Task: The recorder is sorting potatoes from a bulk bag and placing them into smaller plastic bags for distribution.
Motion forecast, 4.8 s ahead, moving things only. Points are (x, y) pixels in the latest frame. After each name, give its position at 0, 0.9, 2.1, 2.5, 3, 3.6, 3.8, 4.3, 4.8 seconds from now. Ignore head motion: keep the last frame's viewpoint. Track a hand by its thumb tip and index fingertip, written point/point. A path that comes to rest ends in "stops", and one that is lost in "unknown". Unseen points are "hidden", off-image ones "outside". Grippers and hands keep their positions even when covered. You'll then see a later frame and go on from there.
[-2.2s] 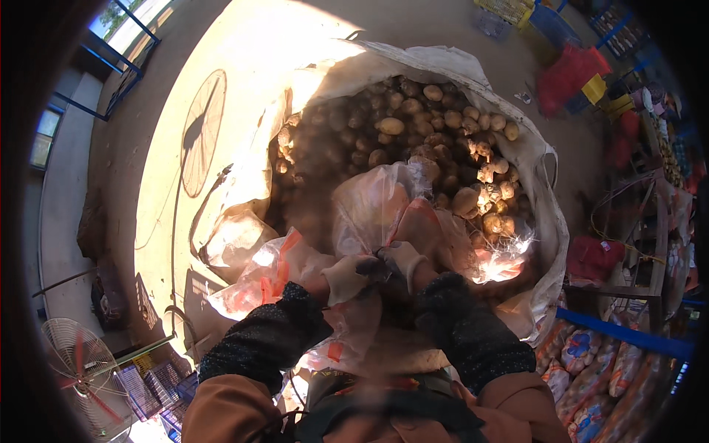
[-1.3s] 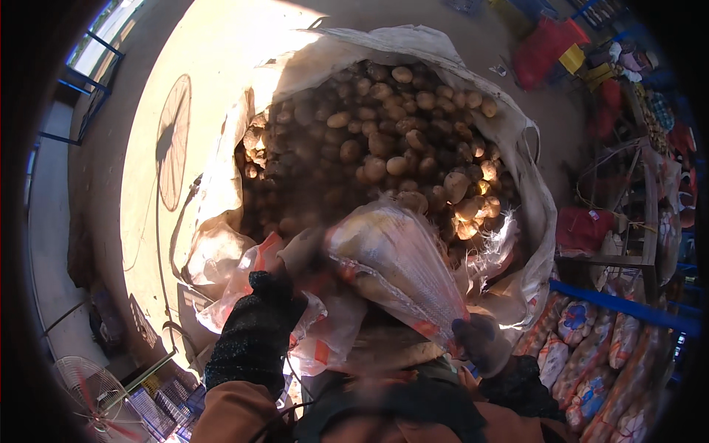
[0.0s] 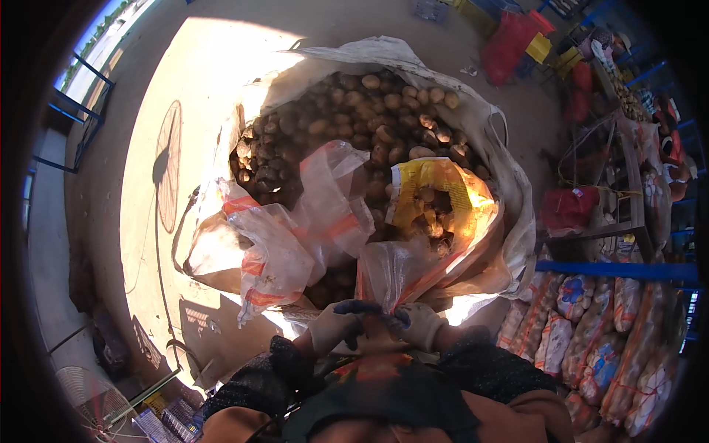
crumpled clear sack with orange stripes: (290, 233) (333, 193) (274, 171) (172, 222) (248, 225) (228, 245) (249, 244) (264, 240) (231, 231)
dirty clear sack with orange stripes: (427, 255) (407, 270) (386, 241) (382, 251) (375, 242) (383, 219) (387, 181) (376, 198) (365, 194)
torn yellow and white wrapper: (441, 199) (432, 198) (338, 166) stops
left hand: (367, 314)/(376, 308) (324, 294)/(337, 288) (250, 189)/(255, 186) (108, 236)/(104, 217) (337, 245)/(326, 238) (283, 239)/(286, 234) (302, 249)/(301, 239) (308, 267)/(305, 262) (269, 236)/(265, 226)
right hand: (389, 328)/(393, 318) (478, 258)/(486, 247) (482, 265)/(477, 264) (449, 270)/(453, 268) (451, 289)/(455, 280) (516, 207)/(506, 192) (520, 126)/(509, 136) (467, 213)/(480, 195) (479, 220)/(474, 217)

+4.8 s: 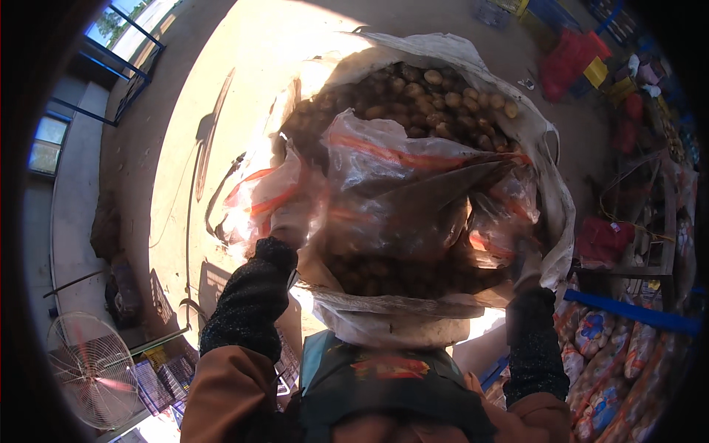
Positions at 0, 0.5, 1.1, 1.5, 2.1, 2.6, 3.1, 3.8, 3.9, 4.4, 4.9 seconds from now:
crumpled clear sack with orange stripes: (271, 202) (279, 181) (271, 232) (273, 240) (283, 239) (279, 235) (281, 226) (275, 239) (272, 240) (289, 224) (297, 239)
dirty clear sack with orange stripes: (415, 188) (436, 213) (436, 219) (425, 188) (398, 191) (376, 182) (414, 158) (497, 237) (496, 239) (456, 233) (431, 236)
left hand: (310, 213)/(308, 203) (353, 176)/(354, 171) (267, 159)/(275, 159) (263, 190)/(268, 174) (284, 219)/(287, 201) (291, 208)/(296, 196) (360, 216)/(365, 213) (239, 265)/(235, 253) (232, 264)/(225, 253) (291, 266)/(255, 245) (279, 281)/(275, 273)
right hand: (522, 235)/(517, 231) (565, 275)/(560, 266) (589, 259)/(591, 239) (587, 205)/(586, 198) (519, 195)/(531, 191) (357, 216)/(366, 199) (468, 147)/(458, 143) (558, 284)/(565, 280) (561, 275)/(571, 266) (464, 251)/(465, 227) (464, 261)/(472, 252)

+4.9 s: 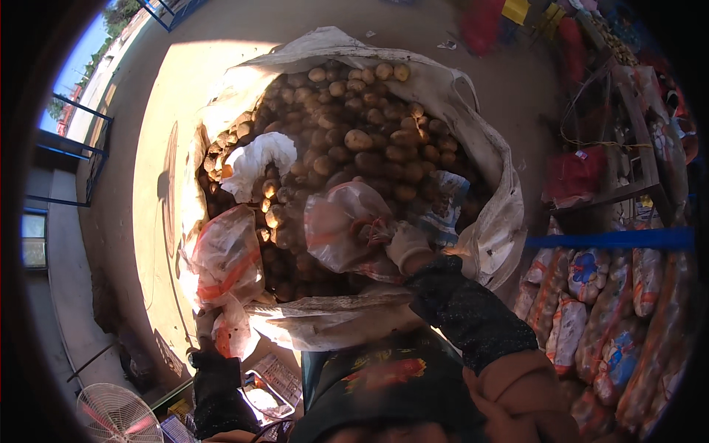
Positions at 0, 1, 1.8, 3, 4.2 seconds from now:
crumpled clear sack with orange stripes: (229, 266) (276, 288) (499, 115) (573, 166) hidden
dirty clear sack with orange stripes: (349, 227) (512, 164) (491, 227) (497, 122) (441, 151)
left hand: (222, 305)/(221, 299) (272, 353)/(270, 317) (491, 158)/(481, 143) (539, 146)/(526, 149) (455, 172)/(439, 173)
right hand: (388, 242)/(399, 230) (561, 191)/(548, 179) (504, 187)/(510, 161) (601, 187)/(603, 193) (459, 175)/(435, 179)

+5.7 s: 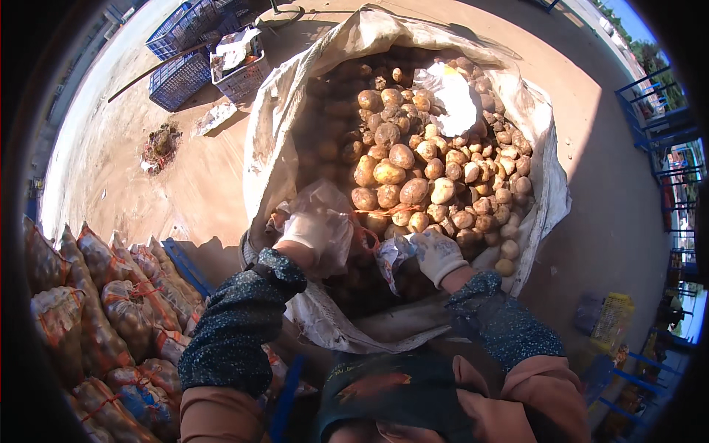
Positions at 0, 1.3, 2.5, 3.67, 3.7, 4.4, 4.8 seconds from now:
dirty clear sack with orange stripes: (319, 221) (299, 207) (407, 234) (607, 407) (606, 406) (562, 398) (565, 399)
torn yellow and white wrapper: (449, 96) (468, 122) (541, 371) outside outside outside outside
blue and white printed scrap: (394, 257) (475, 156) (533, 374) outside outside outside outside
left hand: (315, 239)/(319, 228) (298, 210)/(291, 210) (407, 246)/(411, 216) (612, 409)/(624, 401) (612, 408)/(621, 401) (571, 401)/(572, 399) (579, 402)/(581, 397)
right hand: (418, 245)/(419, 239) (504, 134)/(510, 128) (550, 389)/(558, 384) outside outside outside outside

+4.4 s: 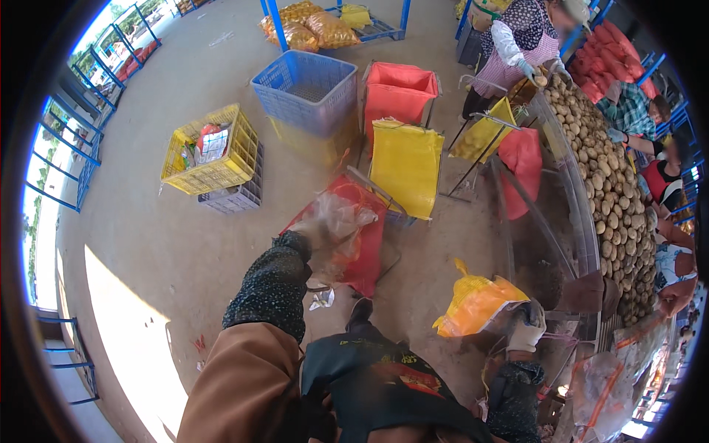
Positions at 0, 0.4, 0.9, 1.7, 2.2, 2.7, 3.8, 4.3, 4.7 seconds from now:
dirty clear sack with orange stripes: (338, 230) (335, 240) (331, 248) (331, 248) (331, 248) (337, 238) (336, 228) hidden hidden
torn yellow and white wrapper: (476, 302) (449, 285) (362, 238) (199, 136) (199, 136) (199, 136) (199, 136) (199, 136) hidden
blue and white printed scrap: (506, 318) (488, 302) (404, 227) (197, 153) (197, 153) hidden hidden hidden hidden
left hand: (327, 234)/(325, 222) (314, 233)/(307, 218) (246, 288)/(240, 276) (181, 296)/(178, 290) (199, 250)/(201, 239) (322, 254)/(333, 243) (348, 184)/(352, 186) (387, 177)/(386, 174) (490, 190)/(488, 186)
right hand: (524, 308)/(527, 301) (504, 286)/(505, 275) (414, 204)/(408, 192) (211, 131)/(220, 124) (375, 191)/(381, 176) (472, 392)/(478, 387) (520, 384)/(511, 366) (585, 315)/(590, 311) (592, 299)/(602, 295)

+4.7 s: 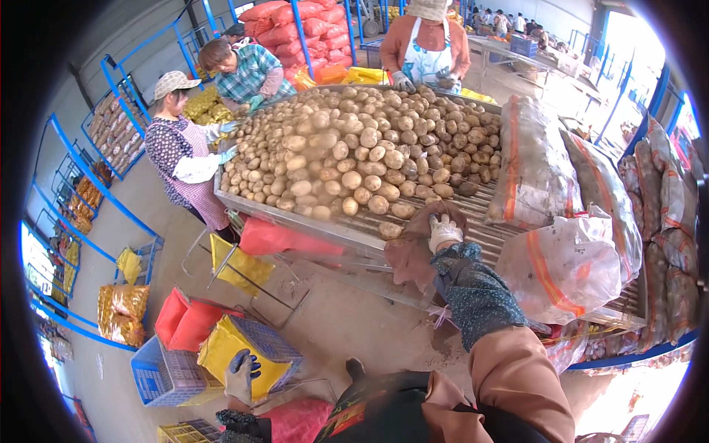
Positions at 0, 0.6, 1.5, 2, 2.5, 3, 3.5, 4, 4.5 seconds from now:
brown cloth: (421, 241) (442, 235) (466, 237) (471, 236) (473, 235) (489, 231) stops
clear sack with orange stripes: (559, 268) (559, 268) (558, 272) (542, 292) (547, 290) (550, 290) (537, 334) (531, 342) outside
white wrapper with colorful print: hidden hidden (572, 224) (567, 300) (543, 265) (543, 261) (521, 212) (528, 313) (535, 317)
left hand: (248, 358)/(248, 352) (426, 260)/(427, 218) (444, 263)/(459, 240) (445, 260)/(457, 237) (447, 262)/(459, 236) (522, 261)/(524, 227) (503, 211)/(510, 209) (518, 282)/(524, 285) (549, 289)/(552, 292)
right hand: (432, 238)/(437, 216) (462, 224)/(461, 220) (550, 261)/(588, 233) (582, 315)/(581, 312) (549, 276)/(577, 301) (547, 290)/(569, 312) (526, 354)/(534, 348) (514, 354)/(518, 352) outside

